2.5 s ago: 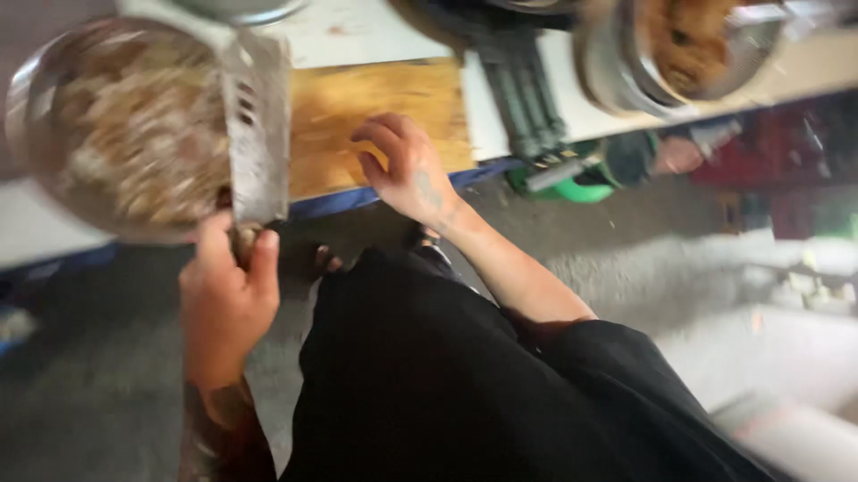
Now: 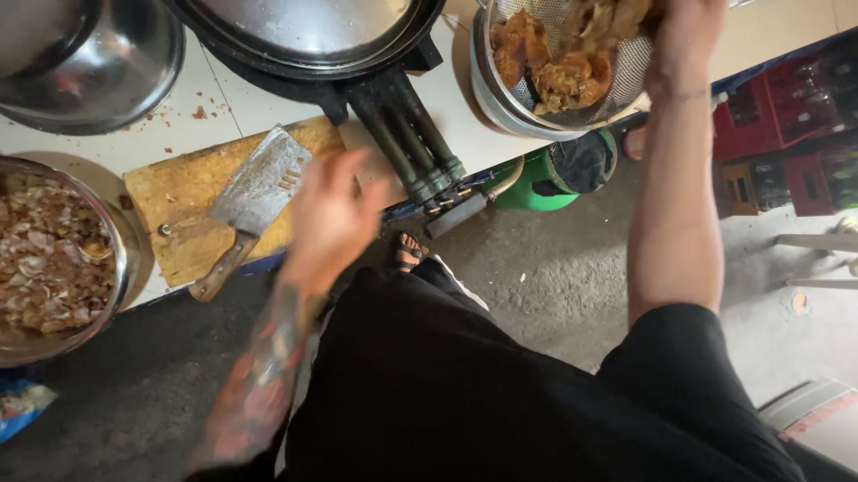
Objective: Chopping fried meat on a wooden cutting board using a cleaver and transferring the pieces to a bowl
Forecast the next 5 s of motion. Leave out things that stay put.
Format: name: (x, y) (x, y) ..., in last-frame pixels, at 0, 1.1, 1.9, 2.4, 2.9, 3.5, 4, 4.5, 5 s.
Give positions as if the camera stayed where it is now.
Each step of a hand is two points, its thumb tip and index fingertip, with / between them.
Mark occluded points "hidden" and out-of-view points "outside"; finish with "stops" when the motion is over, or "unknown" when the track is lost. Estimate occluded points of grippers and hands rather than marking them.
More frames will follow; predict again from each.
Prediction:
cleaver with wooden handle: (257, 190) (257, 190) (257, 190) (257, 190) (194, 203) (156, 226) (182, 215) (225, 219) (227, 194)
piece of fried meat: (601, 24) (592, 11) (304, 179) (291, 201) (288, 178) (240, 190) (255, 209) (264, 208) (273, 207)
left hand: (382, 180)/(363, 151) (600, 47)/(598, 55) (302, 200)/(287, 180) (284, 234)/(254, 191) (218, 257)/(183, 242) (189, 286)/(169, 271) (215, 278)/(202, 271) (244, 291)/(227, 285) (246, 248)/(228, 236)
right hand: outside outside outside (317, 207)/(304, 171) (285, 191)/(283, 154) (265, 201)/(245, 165) (279, 227)/(266, 190) (269, 230)/(266, 191) (270, 222)/(266, 186)

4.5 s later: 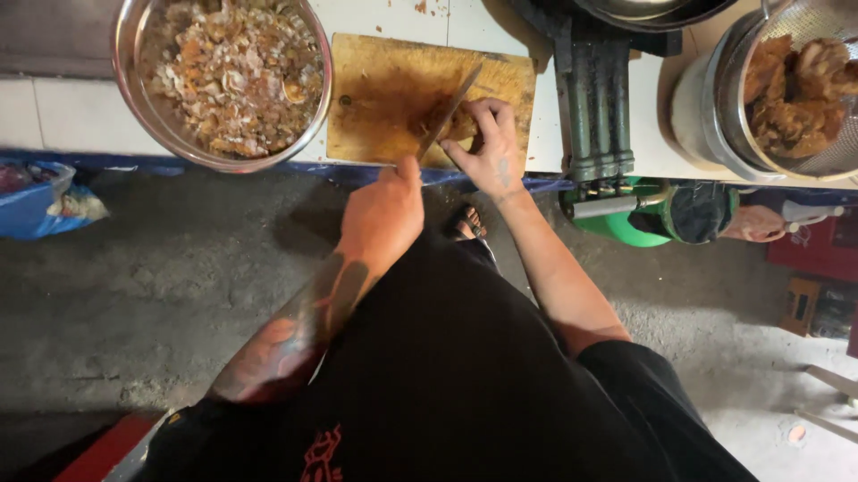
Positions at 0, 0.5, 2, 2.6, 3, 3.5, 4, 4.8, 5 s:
cleaver with wooden handle: (448, 112) (452, 92) (375, 89) (361, 117) (355, 123) (356, 123) (371, 121) (424, 88) (432, 91)
piece of fried meat: (453, 120) (457, 124) (416, 106) (411, 112) (413, 110) (402, 107) (432, 117) (441, 114) (445, 113)
left hand: (415, 187)/(403, 175) (431, 149)/(419, 131) (367, 154)/(353, 142) (362, 187)/(346, 177) (350, 184)/(337, 176) (352, 188)/(339, 182) (359, 189)/(348, 173) (404, 164)/(392, 138) (411, 166)/(399, 138)
right hand: (444, 143)/(465, 105) (445, 136)/(464, 101) (415, 146)/(422, 134) (409, 116)/(396, 109) (417, 126)/(406, 87) (407, 110)/(393, 75) (435, 140)/(447, 116) (442, 123)/(449, 119) (446, 123)/(449, 124)

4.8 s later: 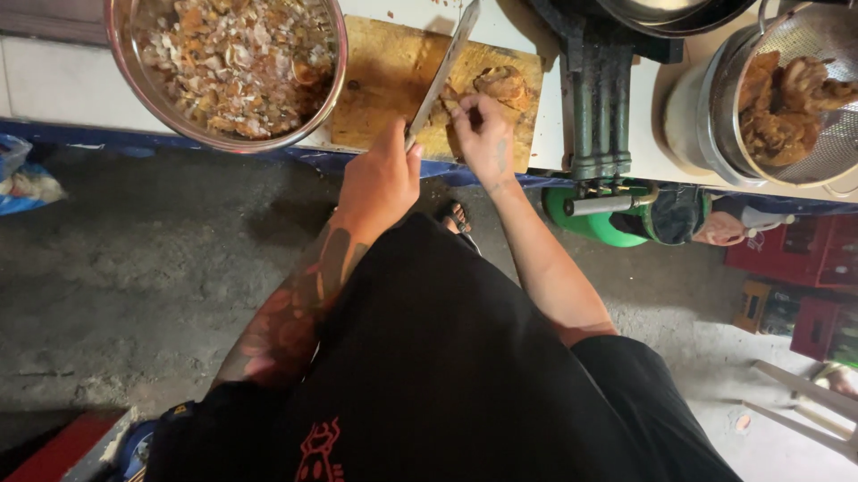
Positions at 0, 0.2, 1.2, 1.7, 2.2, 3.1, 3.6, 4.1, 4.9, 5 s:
cleaver with wooden handle: (442, 74) (449, 78) (455, 64) (450, 77) (454, 66) (458, 65) (456, 76) (466, 64) (423, 62) (417, 60)
piece of fried meat: (452, 103) (455, 102) (447, 102) (450, 102) (445, 102) (443, 100) (440, 91) (442, 91) (435, 91) (432, 86)
left hand: (417, 150)/(406, 124) (423, 153)/(412, 124) (427, 130)/(416, 108) (419, 141)/(411, 120) (425, 136)/(415, 122) (432, 133)/(420, 98) (420, 143)/(414, 137) (436, 139)/(425, 125) (405, 135)/(393, 117) (401, 129)/(387, 103)
right hand: (453, 112)/(459, 109) (457, 112)/(459, 113) (456, 110)/(456, 115) (464, 108)/(463, 94) (461, 113)/(456, 93) (458, 116)/(455, 93) (460, 111)/(459, 94) (457, 113)/(463, 104) (452, 100)/(455, 88) (442, 89)/(446, 75)

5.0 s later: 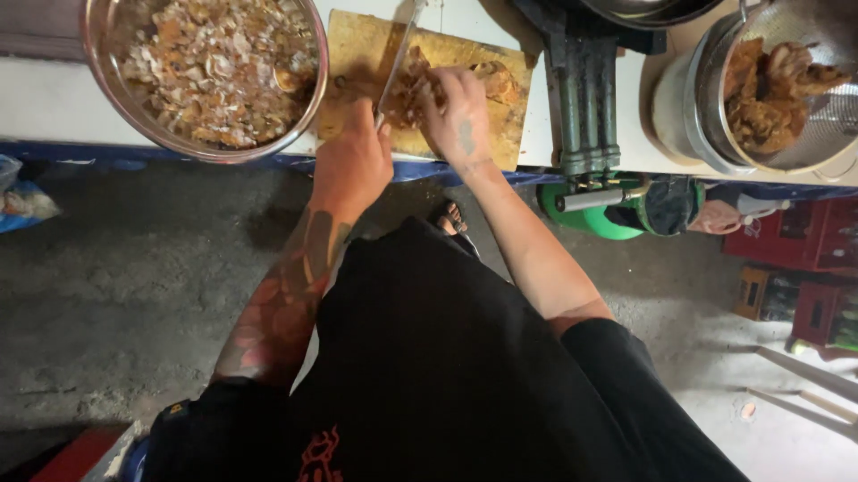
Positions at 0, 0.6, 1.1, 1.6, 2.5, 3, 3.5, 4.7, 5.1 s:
cleaver with wooden handle: (398, 60) (414, 52) (422, 54) (422, 50) (420, 50) (403, 50) (360, 70) (422, 57) (418, 58)
left hand: (386, 131)/(370, 105) (389, 127)/(380, 110) (395, 126)/(381, 108) (400, 122)/(388, 113) (397, 116)/(385, 104) (390, 112)/(372, 88) (357, 149)/(347, 135) (393, 136)/(391, 131) (393, 137)/(384, 100)
right hand: (426, 88)/(429, 74) (415, 91)/(420, 65) (419, 93)/(422, 70) (415, 96)/(424, 71) (425, 91)/(423, 76) (450, 88)/(437, 60) (432, 123)/(388, 61) (418, 119)/(437, 75) (421, 110)/(430, 75)

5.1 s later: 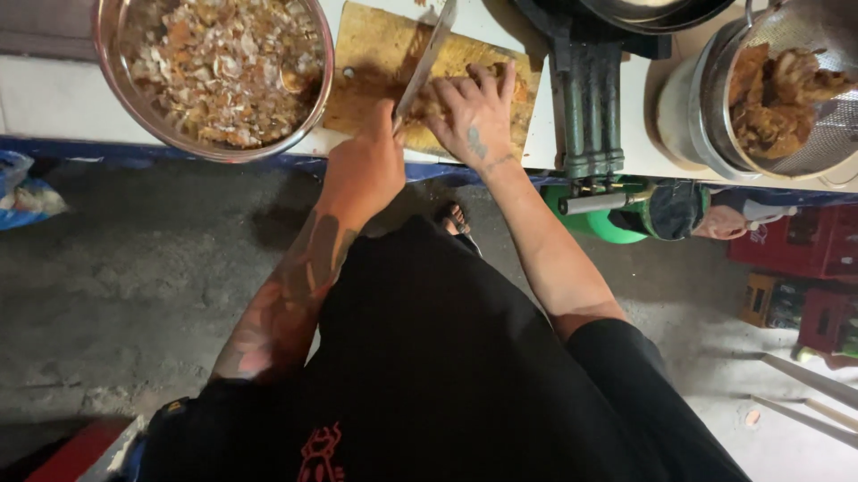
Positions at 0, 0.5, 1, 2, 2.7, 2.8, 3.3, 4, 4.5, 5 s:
cleaver with wooden handle: (425, 64) (402, 56) (409, 60) (422, 45) (418, 47) (419, 47) (425, 44) (430, 48) (436, 50) (438, 54)
piece of fried meat: (426, 96) (421, 88) (417, 90) (419, 88) (430, 80) (430, 80) (432, 86) (424, 86) (425, 81) (425, 78)
left hand: (399, 141)/(390, 105) (387, 123)/(375, 87) (389, 139)/(378, 104) (399, 120)/(395, 95) (398, 115)/(389, 77) (396, 120)/(388, 86) (396, 121)/(391, 89) (404, 125)/(397, 97) (411, 122)/(401, 108) (411, 123)/(407, 104)
right hand: (427, 116)/(437, 81) (404, 102)/(428, 72) (448, 98)/(439, 85) (434, 94)/(433, 88) (473, 84)/(461, 78) (459, 84)/(464, 65) (448, 95)/(464, 83) (438, 92)/(443, 85) (440, 96)/(440, 99) (440, 91)/(449, 95)

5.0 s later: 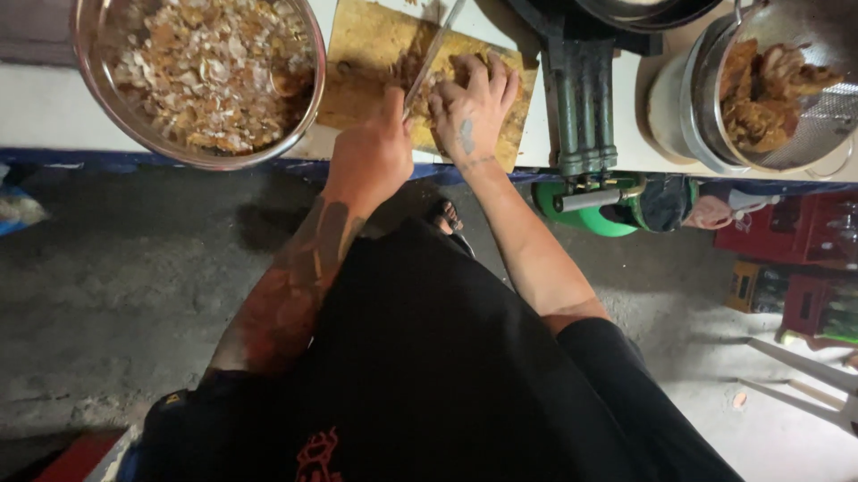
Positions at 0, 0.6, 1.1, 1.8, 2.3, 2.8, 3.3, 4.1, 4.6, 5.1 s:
cleaver with wooden handle: (433, 56) (434, 61) (435, 69) (440, 75) (439, 64) (440, 75) (441, 78) (414, 72) (354, 74) (354, 84)
piece of fried meat: (420, 80) (419, 79) (421, 81) (415, 75) (413, 75) (420, 69) (422, 81) (395, 96) (409, 86) (412, 84)
left hand: (407, 126)/(402, 108) (409, 131)/(403, 112) (414, 140)/(405, 110) (406, 147)/(406, 133) (413, 142)/(410, 120) (411, 153)/(410, 134) (417, 155)/(413, 134) (396, 153)/(388, 143) (355, 145)/(344, 135) (348, 150)/(338, 141)
right hand: (434, 93)/(444, 97) (447, 118)/(448, 106) (431, 118)/(439, 109) (433, 108)/(437, 108) (434, 110)/(441, 110) (441, 108)/(447, 111) (438, 109)/(448, 115) (432, 85)/(439, 81) (436, 123)/(448, 108) (415, 122)/(436, 70)

